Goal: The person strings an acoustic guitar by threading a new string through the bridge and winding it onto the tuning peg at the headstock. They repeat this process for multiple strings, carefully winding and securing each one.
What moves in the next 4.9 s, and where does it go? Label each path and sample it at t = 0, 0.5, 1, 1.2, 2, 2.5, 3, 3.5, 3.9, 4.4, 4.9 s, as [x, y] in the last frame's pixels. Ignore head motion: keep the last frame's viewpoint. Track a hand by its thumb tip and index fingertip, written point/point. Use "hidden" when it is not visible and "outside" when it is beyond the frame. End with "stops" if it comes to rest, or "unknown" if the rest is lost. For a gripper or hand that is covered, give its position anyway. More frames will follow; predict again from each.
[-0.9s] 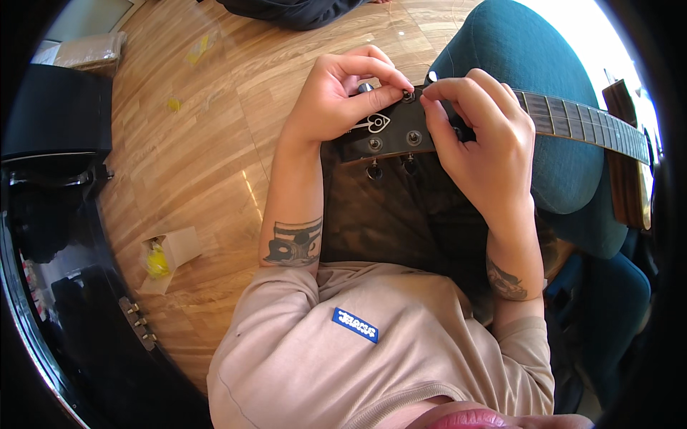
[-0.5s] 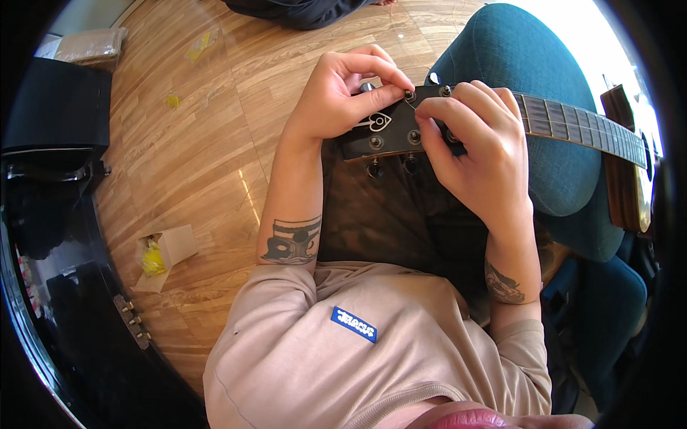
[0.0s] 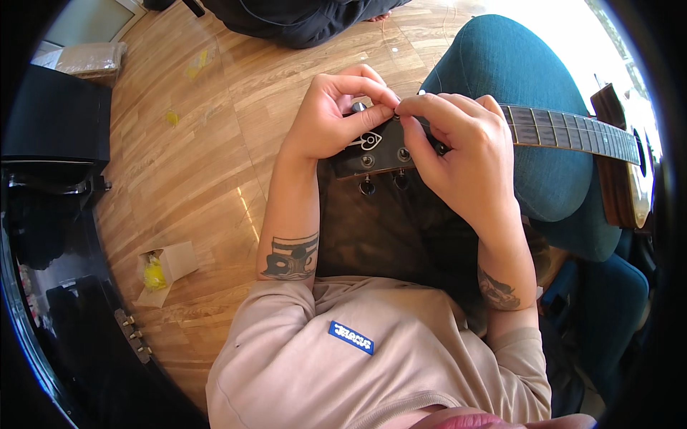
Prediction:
thin metal guitar string: [398, 112] [409, 107] [417, 103] [416, 102] [416, 110] [418, 110] [414, 111] [412, 111] [412, 115] [415, 121] [420, 115]
left hand: [392, 113]/[397, 105] [397, 114]/[402, 106] [406, 115]/[406, 99] [407, 116]/[408, 102] [404, 118]/[411, 110] [403, 117]/[405, 113] [403, 118]/[404, 109] [406, 116]/[398, 103] [403, 118]/[402, 108] stops
right hand: [415, 120]/[418, 117] [424, 112]/[426, 114] [429, 105]/[429, 107] [430, 105]/[430, 104] [432, 109]/[442, 117] [432, 112]/[437, 118] [425, 111]/[433, 120] [423, 115]/[424, 116] [415, 122]/[429, 124] [420, 128]/[428, 132] [429, 117]/[434, 118]

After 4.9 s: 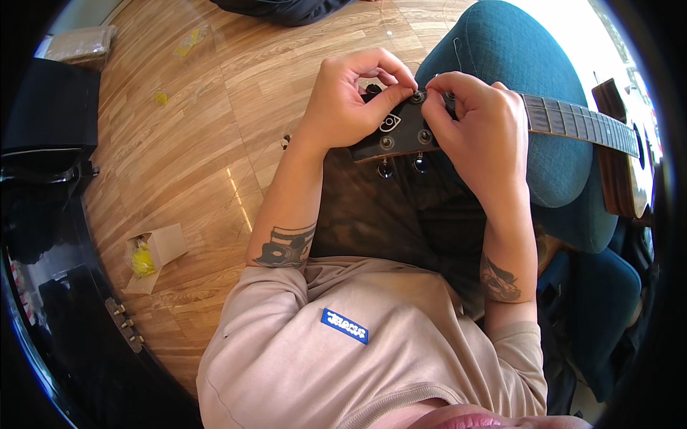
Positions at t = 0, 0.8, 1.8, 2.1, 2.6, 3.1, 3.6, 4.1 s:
right hand: [434, 92]/[439, 94] [434, 90]/[441, 99] [435, 90]/[446, 106] stops

